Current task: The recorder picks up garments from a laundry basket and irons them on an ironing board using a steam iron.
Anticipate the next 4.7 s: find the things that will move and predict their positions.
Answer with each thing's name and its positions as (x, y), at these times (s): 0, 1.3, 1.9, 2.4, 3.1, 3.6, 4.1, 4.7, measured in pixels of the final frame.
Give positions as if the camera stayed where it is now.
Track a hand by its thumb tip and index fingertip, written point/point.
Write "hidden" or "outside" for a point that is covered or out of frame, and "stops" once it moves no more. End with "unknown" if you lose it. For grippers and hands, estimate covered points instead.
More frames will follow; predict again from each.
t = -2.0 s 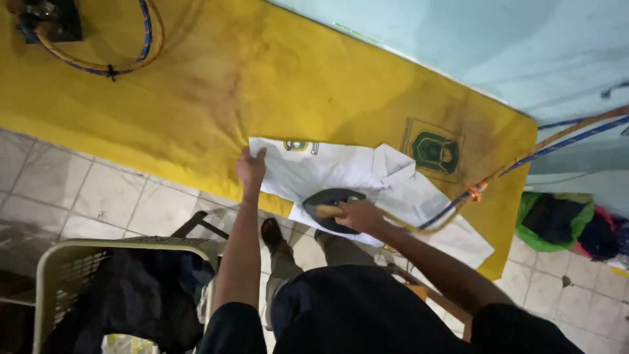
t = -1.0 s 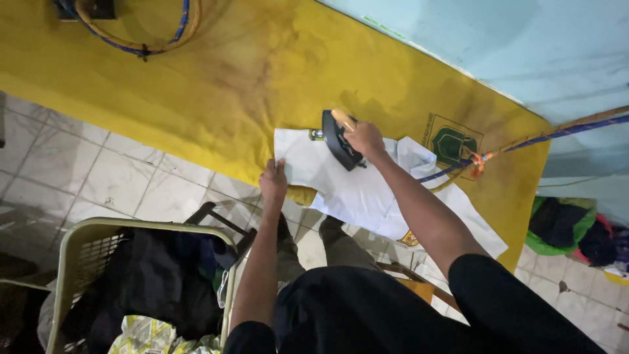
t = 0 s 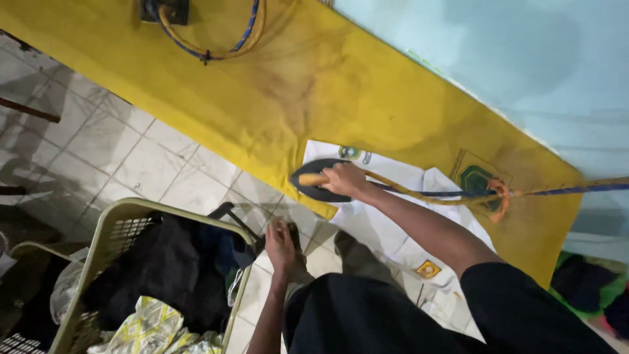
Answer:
black steam iron with wooden handle: (322, 181) (552, 225) (552, 225) (552, 225) (552, 225) (552, 225) (552, 225) (535, 224)
white short-sleeved shirt with badge: (398, 218) (444, 223) (389, 185) (481, 157) (428, 158) (406, 189) (418, 190) (394, 202)
left hand: (286, 224)/(284, 220) (333, 181)/(327, 178) (283, 215)/(278, 218) (352, 84)/(349, 86) (313, 174)/(308, 181) (303, 224)/(293, 204) (360, 214)/(362, 192) (302, 187)/(287, 182)
right hand: (326, 182)/(333, 177) (548, 195)/(551, 197) (432, 267)/(454, 275) (607, 202)/(598, 204) (506, 254)/(514, 247) (463, 294)/(468, 286) (482, 269)/(493, 264) (528, 223)/(524, 231)

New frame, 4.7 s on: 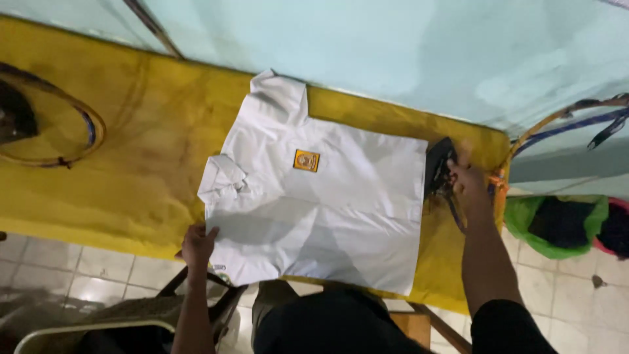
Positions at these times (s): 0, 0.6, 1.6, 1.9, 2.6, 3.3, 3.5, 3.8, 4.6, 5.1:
black steam iron with wooden handle: (443, 167) (234, 212) (364, 240) (266, 254) (339, 251) (384, 237) (425, 227) (442, 211) stops
white short-sleeved shirt with badge: (316, 197) (318, 183) (290, 189) (297, 186) (299, 188) (291, 191) (296, 189) (310, 189) (294, 194) (293, 193)
left hand: (219, 227)/(203, 228) (209, 219)/(205, 219) (191, 231)/(187, 231) (193, 226)/(188, 226) (198, 228)/(193, 227) (189, 234)/(188, 235) (193, 229)/(190, 228) (219, 245)/(213, 243) (286, 190)/(282, 168) (301, 163)/(297, 136)
right hand: (451, 160)/(453, 168) (244, 215)/(255, 212) (364, 253)/(375, 245) (256, 258)/(264, 255) (342, 263)/(346, 262) (387, 236)/(393, 237) (427, 224)/(440, 213) (398, 250)/(418, 246) (360, 191)/(367, 174) (372, 171)/(376, 155)

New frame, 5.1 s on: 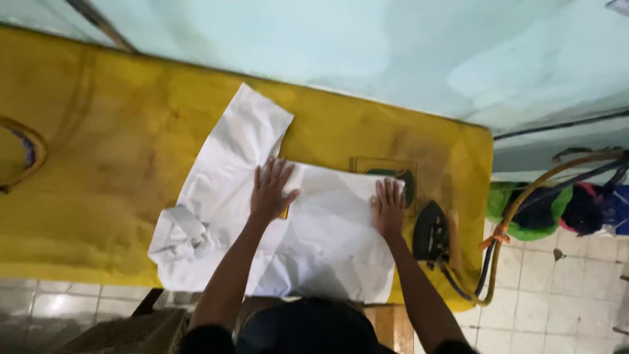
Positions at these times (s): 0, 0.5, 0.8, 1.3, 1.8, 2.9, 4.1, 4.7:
black steam iron with wooden handle: (433, 233) (433, 233) (438, 228) (332, 225) (270, 208) (326, 185) (400, 204) (205, 223)
left hand: (299, 190)/(294, 162) (329, 204)/(329, 177) (294, 220)/(286, 198) (186, 229)/(173, 231) (180, 231)/(172, 234) (179, 241)/(171, 242) (173, 241)/(167, 244) (167, 244)/(162, 242)
right hand: (373, 195)/(378, 178) (415, 237)/(419, 224) (446, 230)/(454, 218) (330, 233)/(337, 217) (264, 220)/(276, 212) (328, 184)/(337, 180) (408, 207)/(408, 203) (204, 218)/(216, 211)

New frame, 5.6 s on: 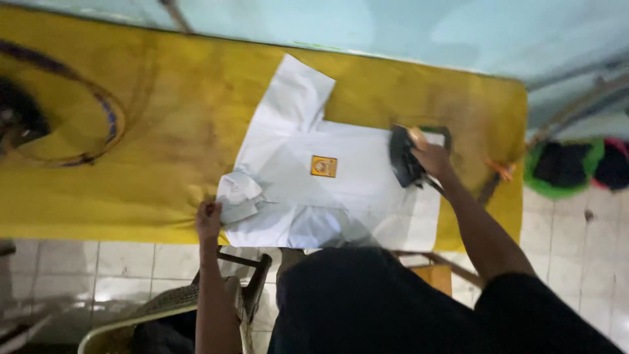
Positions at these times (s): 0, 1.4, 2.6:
black steam iron with wooden handle: (407, 155) (459, 176) (459, 176)
white short-sleeved shirt with badge: (324, 182) (316, 208) outside
left hand: (220, 200)/(216, 201) (227, 308)/(224, 289) (481, 269)/(481, 265)
right hand: (410, 152)/(419, 155) (256, 185)/(239, 181) outside

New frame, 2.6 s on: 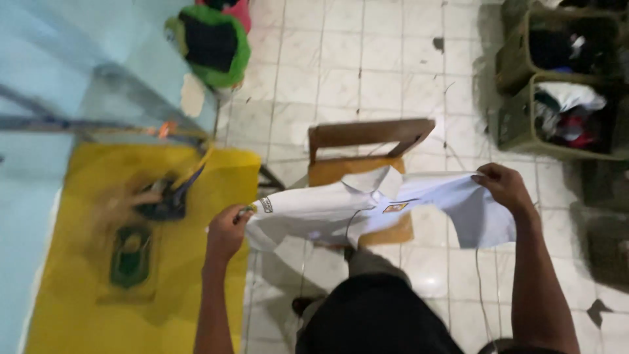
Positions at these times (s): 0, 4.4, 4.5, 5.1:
white short-sleeved shirt with badge: (378, 208) hidden hidden outside
left hand: (249, 214)/(248, 209) outside outside outside
right hand: (475, 178)/(479, 171) outside outside outside

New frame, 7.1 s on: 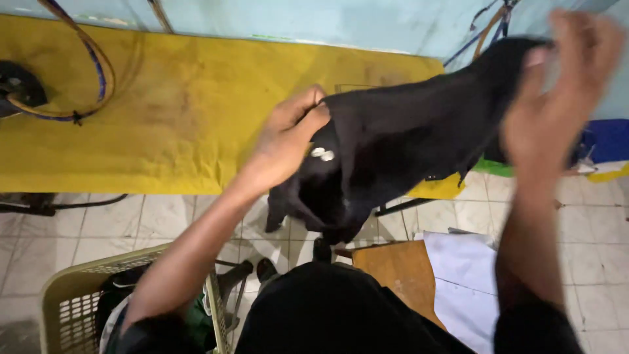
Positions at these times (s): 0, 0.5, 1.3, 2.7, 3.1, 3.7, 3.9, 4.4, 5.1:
black long-sleeved buttoned shirt: (388, 148) (377, 188) (339, 140) (403, 136) (344, 185) (335, 126) (337, 76) (319, 118) (297, 129)
left hand: (323, 111)/(320, 124) (367, 159)/(353, 100) outside/(321, 15) (245, 188)/(227, 170) (164, 229)/(169, 201) (135, 59)/(121, 47) (211, 15)/outside (269, 175)/(248, 169) (219, 196)/(216, 197)
right hand: (532, 50)/(546, 15) (450, 144)/(432, 138) (381, 186)/(384, 147) unknown

